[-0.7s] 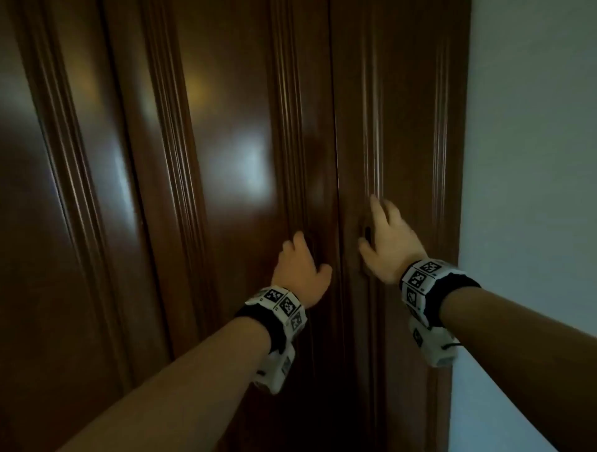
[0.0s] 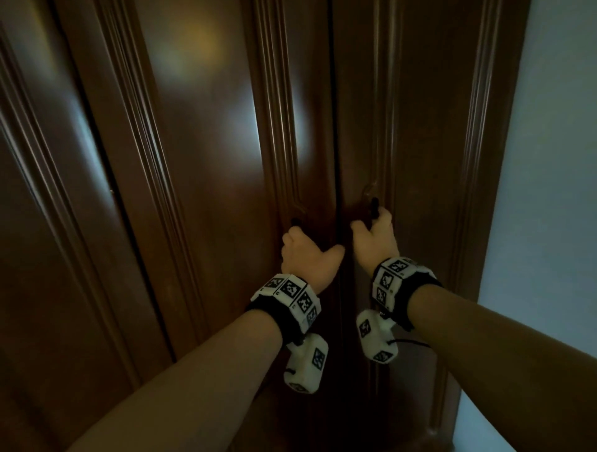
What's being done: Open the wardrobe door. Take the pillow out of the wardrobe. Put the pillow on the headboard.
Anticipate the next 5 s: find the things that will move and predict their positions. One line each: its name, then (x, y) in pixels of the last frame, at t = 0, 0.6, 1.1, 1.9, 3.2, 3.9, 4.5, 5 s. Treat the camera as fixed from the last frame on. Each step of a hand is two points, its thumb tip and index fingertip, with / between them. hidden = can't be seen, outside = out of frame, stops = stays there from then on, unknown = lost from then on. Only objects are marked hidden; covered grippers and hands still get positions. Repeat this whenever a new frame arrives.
dark wooden wardrobe door: (233, 210) (236, 250) (172, 302) (37, 338) (91, 214) (91, 214) hidden hidden
dark wooden wardrobe door: (415, 205) (441, 239) (515, 261) (579, 278) (479, 184) stops
blue plaid pillow: hidden hidden (329, 254) (329, 254) (329, 254) (313, 143) (330, 217) hidden
left hand: (344, 243)/(301, 228) (343, 255)/(295, 248) (238, 361)/(192, 347) outside (302, 223)/(279, 215) (299, 195)/(282, 177) (338, 183)/(344, 187) unknown
right hand: (354, 218)/(378, 204) (395, 225)/(418, 224) (522, 280)/(561, 267) outside (343, 221)/(346, 182) (347, 183)/(343, 184) (451, 199)/(446, 186) unknown

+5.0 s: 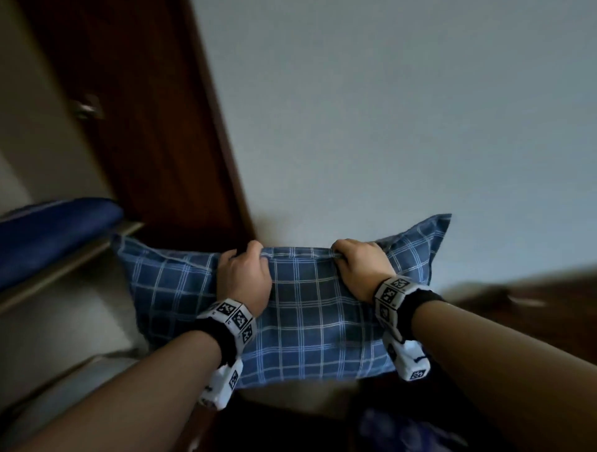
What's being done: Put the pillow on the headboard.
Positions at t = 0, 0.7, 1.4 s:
blue plaid pillow: (294, 309) outside outside
left hand: (261, 258)/(263, 262) outside outside
right hand: (337, 256)/(334, 256) outside outside

